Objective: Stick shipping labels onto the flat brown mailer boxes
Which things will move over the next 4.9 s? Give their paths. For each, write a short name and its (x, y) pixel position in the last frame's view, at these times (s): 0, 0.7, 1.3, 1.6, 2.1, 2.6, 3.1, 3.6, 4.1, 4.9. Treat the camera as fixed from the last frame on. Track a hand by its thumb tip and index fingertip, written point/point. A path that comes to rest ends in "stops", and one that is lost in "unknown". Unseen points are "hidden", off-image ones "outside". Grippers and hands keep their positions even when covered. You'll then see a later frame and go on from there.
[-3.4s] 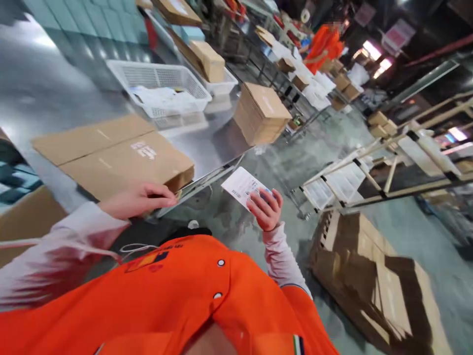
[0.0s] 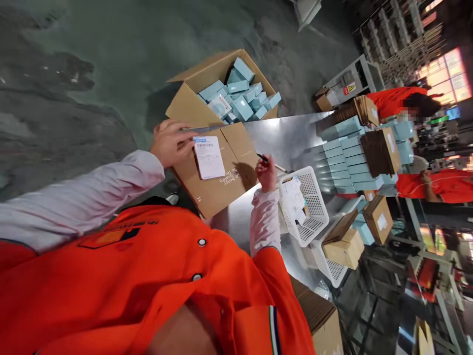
pen with black ends: hidden (252, 153) (232, 153) (231, 153) (231, 154) (231, 153) (232, 154) (233, 154) stops
left hand: (194, 141)/(194, 135) (202, 157)/(204, 153) (210, 166)/(210, 164) stops

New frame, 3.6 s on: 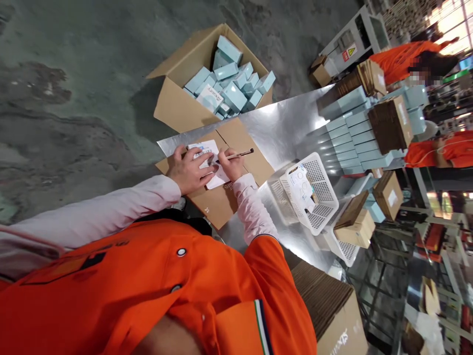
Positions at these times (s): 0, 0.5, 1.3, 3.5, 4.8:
bunch of white shipping labels: (210, 164) (209, 164) (209, 163) (257, 206) (238, 235)
left hand: (212, 174)/(214, 169) (211, 174)/(215, 169) (211, 174)/(214, 170) (263, 210)/(260, 197) (246, 233)/(241, 214)

